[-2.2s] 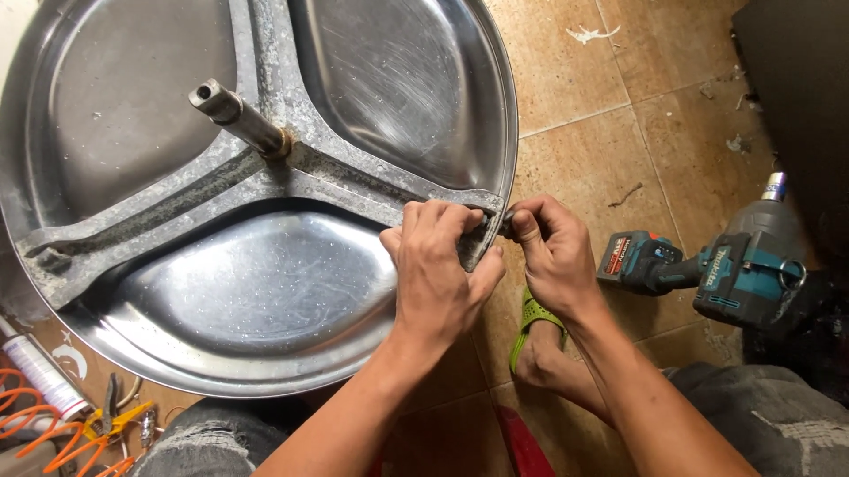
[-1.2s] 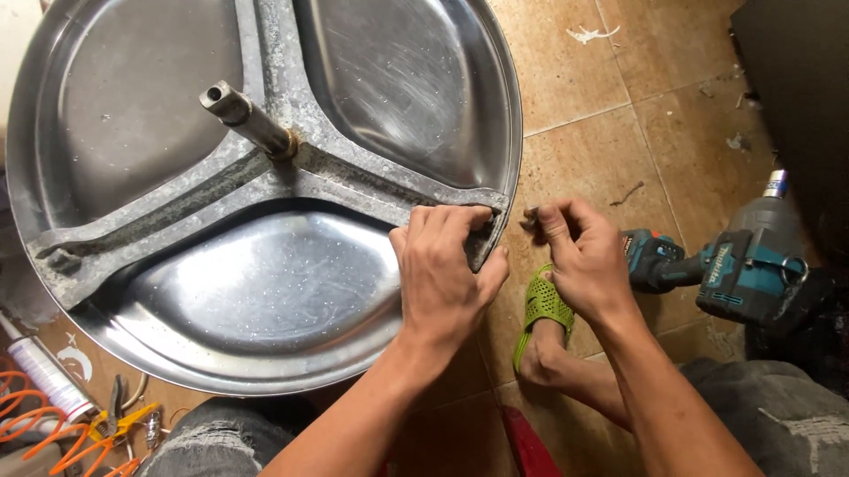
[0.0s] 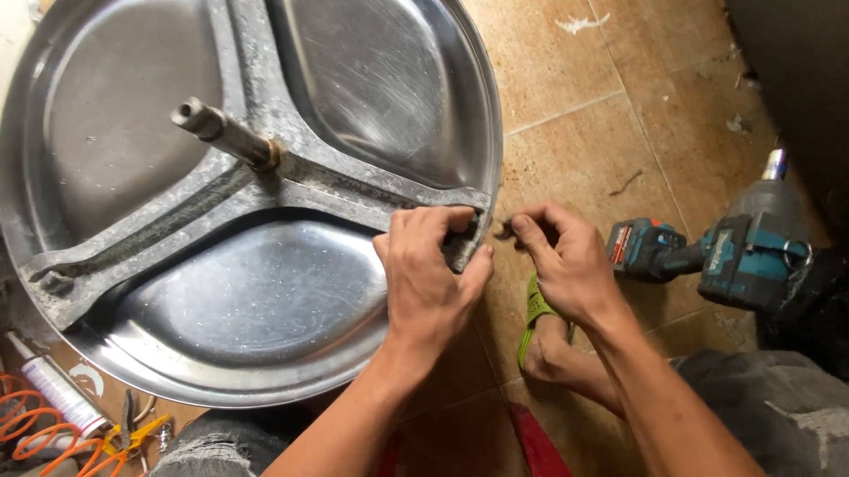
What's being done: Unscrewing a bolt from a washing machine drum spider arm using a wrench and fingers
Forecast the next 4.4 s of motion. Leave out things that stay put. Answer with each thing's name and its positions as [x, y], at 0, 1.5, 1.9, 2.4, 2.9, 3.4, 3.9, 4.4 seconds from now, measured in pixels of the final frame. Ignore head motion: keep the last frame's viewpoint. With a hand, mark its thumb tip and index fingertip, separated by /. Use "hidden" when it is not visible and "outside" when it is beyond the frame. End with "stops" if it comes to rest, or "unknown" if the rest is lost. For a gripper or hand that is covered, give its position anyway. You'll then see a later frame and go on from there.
small metal wrench: [504, 229] [501, 288] [515, 226] [501, 218] [487, 229] [482, 294] [492, 211] [486, 219]
short steel bolt: [478, 219] [462, 205] [462, 194] [459, 197] [475, 196] [479, 211] [482, 191] [482, 197]
left hand: [488, 251]/[472, 214] [477, 226]/[457, 198] [477, 228]/[454, 192] [469, 232]/[452, 191] [470, 233]/[457, 193] [471, 232]/[460, 199] stops
right hand: [516, 214]/[505, 220] [494, 234]/[483, 255] [518, 221]/[502, 230] [501, 221]/[498, 219] [487, 214]/[484, 229] [487, 226]/[471, 247] [496, 207]/[492, 208] [489, 211]/[480, 229]

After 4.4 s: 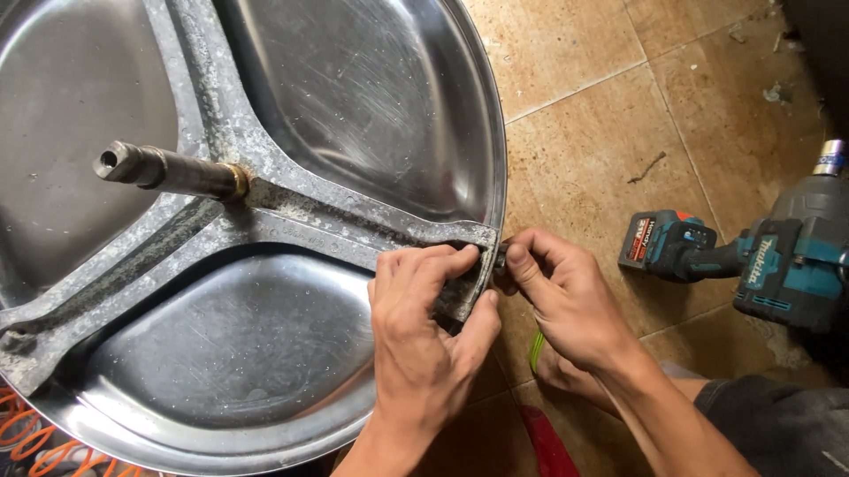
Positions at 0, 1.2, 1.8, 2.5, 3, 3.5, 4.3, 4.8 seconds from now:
small metal wrench: [503, 262] [506, 270] [500, 274] [516, 262] [508, 265] [521, 354] [505, 263] [517, 341]
short steel bolt: [499, 257] [491, 274] [491, 270] [501, 271] [499, 269] [496, 269] stops
left hand: [491, 301]/[477, 256] [482, 312]/[468, 270] [482, 307]/[469, 275] [488, 308]/[474, 266] [488, 310]/[474, 272] stops
right hand: [507, 255]/[496, 273] [506, 262]/[505, 267] [503, 257]/[493, 280] [520, 257]/[516, 263] [510, 253]/[504, 267] [509, 265]/[498, 297] [507, 256]/[498, 261] [506, 257]/[485, 278]

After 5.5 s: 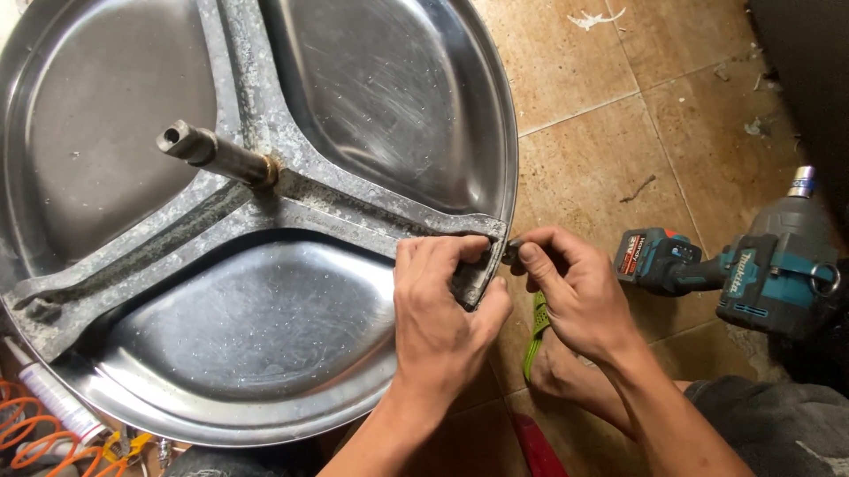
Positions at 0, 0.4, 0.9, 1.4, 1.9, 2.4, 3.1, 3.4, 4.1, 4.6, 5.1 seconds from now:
small metal wrench: [513, 254] [509, 251] [526, 317] [522, 250] [506, 244] [497, 256] [518, 254] [512, 247] [507, 245] [507, 238] [505, 236]
short steel bolt: [507, 250] [503, 248] [499, 250] [487, 243] [505, 244] [498, 244] [486, 241] [508, 245] [505, 243] [508, 238] [503, 237]
left hand: [495, 283]/[486, 246] [493, 280]/[485, 249] [493, 278]/[481, 252] [491, 279]/[481, 243] [494, 280]/[486, 245] [490, 276]/[483, 245] [495, 276]/[479, 239] [498, 278]/[484, 240] [496, 277]/[484, 239] [495, 274]/[480, 229] [494, 273]/[488, 237]
right hand: [522, 253]/[512, 252] [509, 250]/[502, 252] [510, 253]/[499, 273] [531, 246]/[514, 253] [507, 244]/[501, 244] [506, 238]/[492, 268] [526, 245]/[514, 259] [519, 239]/[510, 250] [514, 255]/[503, 241] [508, 250]/[507, 243] [500, 247]/[497, 247]

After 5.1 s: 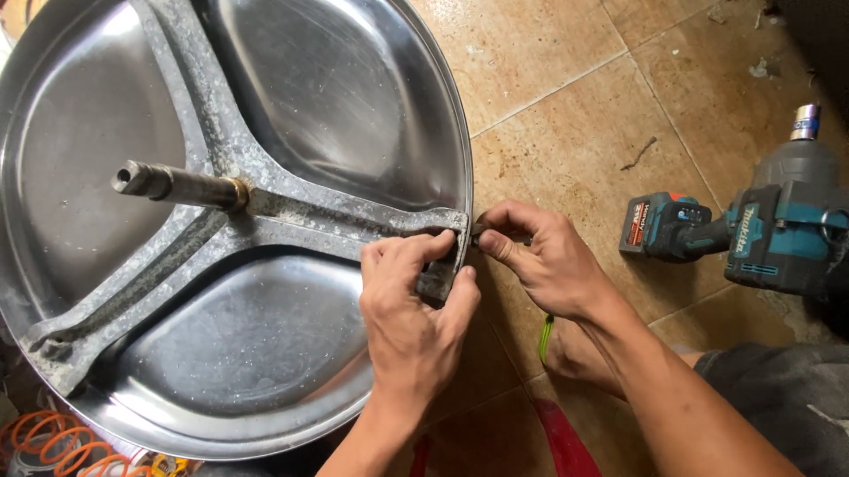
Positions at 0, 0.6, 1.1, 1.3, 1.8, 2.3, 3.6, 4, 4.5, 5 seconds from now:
small metal wrench: [483, 233] [492, 249] [495, 299] [496, 310] [491, 247] [481, 243] [498, 240] [487, 242] [474, 245] [476, 263]
short steel bolt: [474, 237] [482, 251] [477, 254] [475, 250] [477, 251] [470, 246] [486, 247] [476, 246] [466, 245] [468, 248]
left hand: [466, 278]/[454, 241] [471, 290]/[461, 263] [467, 288]/[455, 262] [465, 285]/[451, 256] [468, 285]/[453, 250] [460, 285]/[449, 257] [474, 302]/[450, 248] [477, 291]/[453, 245] [461, 287]/[452, 253] [462, 285]/[452, 255]
right hand: [478, 246]/[477, 246] [491, 252]/[482, 257] [494, 254]/[470, 270] [492, 254]/[471, 269] [493, 251]/[487, 253] [482, 247]/[478, 253] [496, 237]/[496, 252] [484, 236]/[482, 255] [480, 234]/[480, 268] [480, 227]/[469, 275]

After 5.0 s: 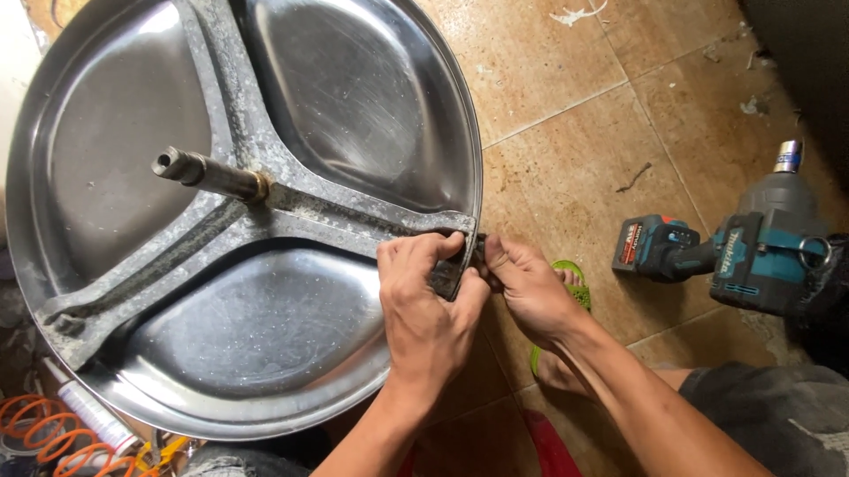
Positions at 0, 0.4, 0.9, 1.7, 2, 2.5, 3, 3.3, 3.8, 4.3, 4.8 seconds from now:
small metal wrench: [483, 260] [494, 310] [492, 241] [488, 248] [485, 256] [492, 239] [484, 242] stops
short steel bolt: [478, 242] [478, 246] [484, 243] [479, 244] [478, 246] [495, 238] [488, 242] [486, 242] [481, 245] [492, 242] [484, 238]
right hand: [488, 226]/[476, 270] [496, 237]/[482, 278] [489, 230]/[488, 254] [488, 232]/[486, 262] [488, 236]/[482, 269] [497, 240]/[486, 245] [487, 241]/[487, 241] [486, 239]/[487, 247] [486, 241]/[485, 249] [488, 237]/[484, 243] [483, 234]/[481, 251]

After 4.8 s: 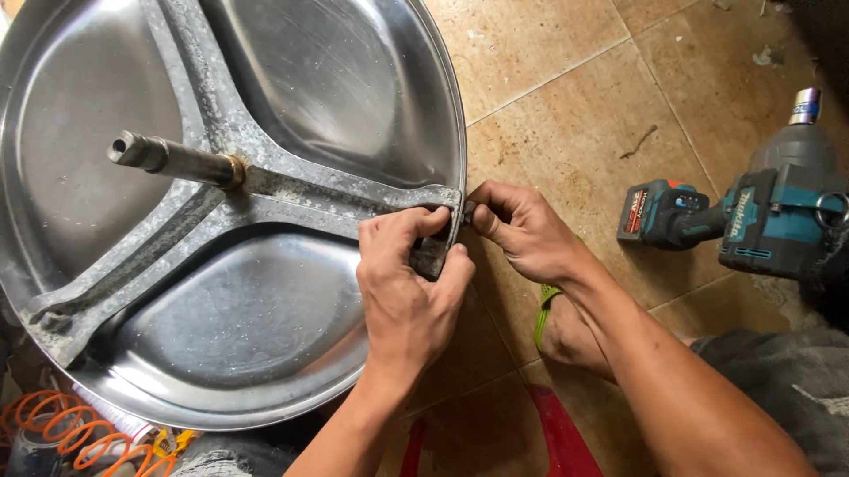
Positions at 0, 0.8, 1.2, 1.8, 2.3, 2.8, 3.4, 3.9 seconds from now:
small metal wrench: [471, 213] [463, 228] [470, 263] [503, 221] [485, 213] [475, 213] [467, 215] [459, 222]
short steel bolt: [464, 213] [451, 221] [449, 220] [448, 214] [469, 216] [463, 217] [453, 218] [443, 222]
left hand: [458, 252]/[448, 221] [447, 251]/[437, 225] [447, 250]/[435, 227] [463, 262]/[431, 203] [468, 256]/[449, 219] [457, 253]/[448, 225] [453, 252]/[443, 229] [448, 248]/[435, 226]
right hand: [468, 208]/[468, 226] [459, 213]/[452, 239] [463, 213]/[445, 235] [505, 210]/[499, 221] [483, 207]/[481, 219] [475, 206]/[471, 219] [469, 206]/[469, 229] [459, 205]/[456, 235]

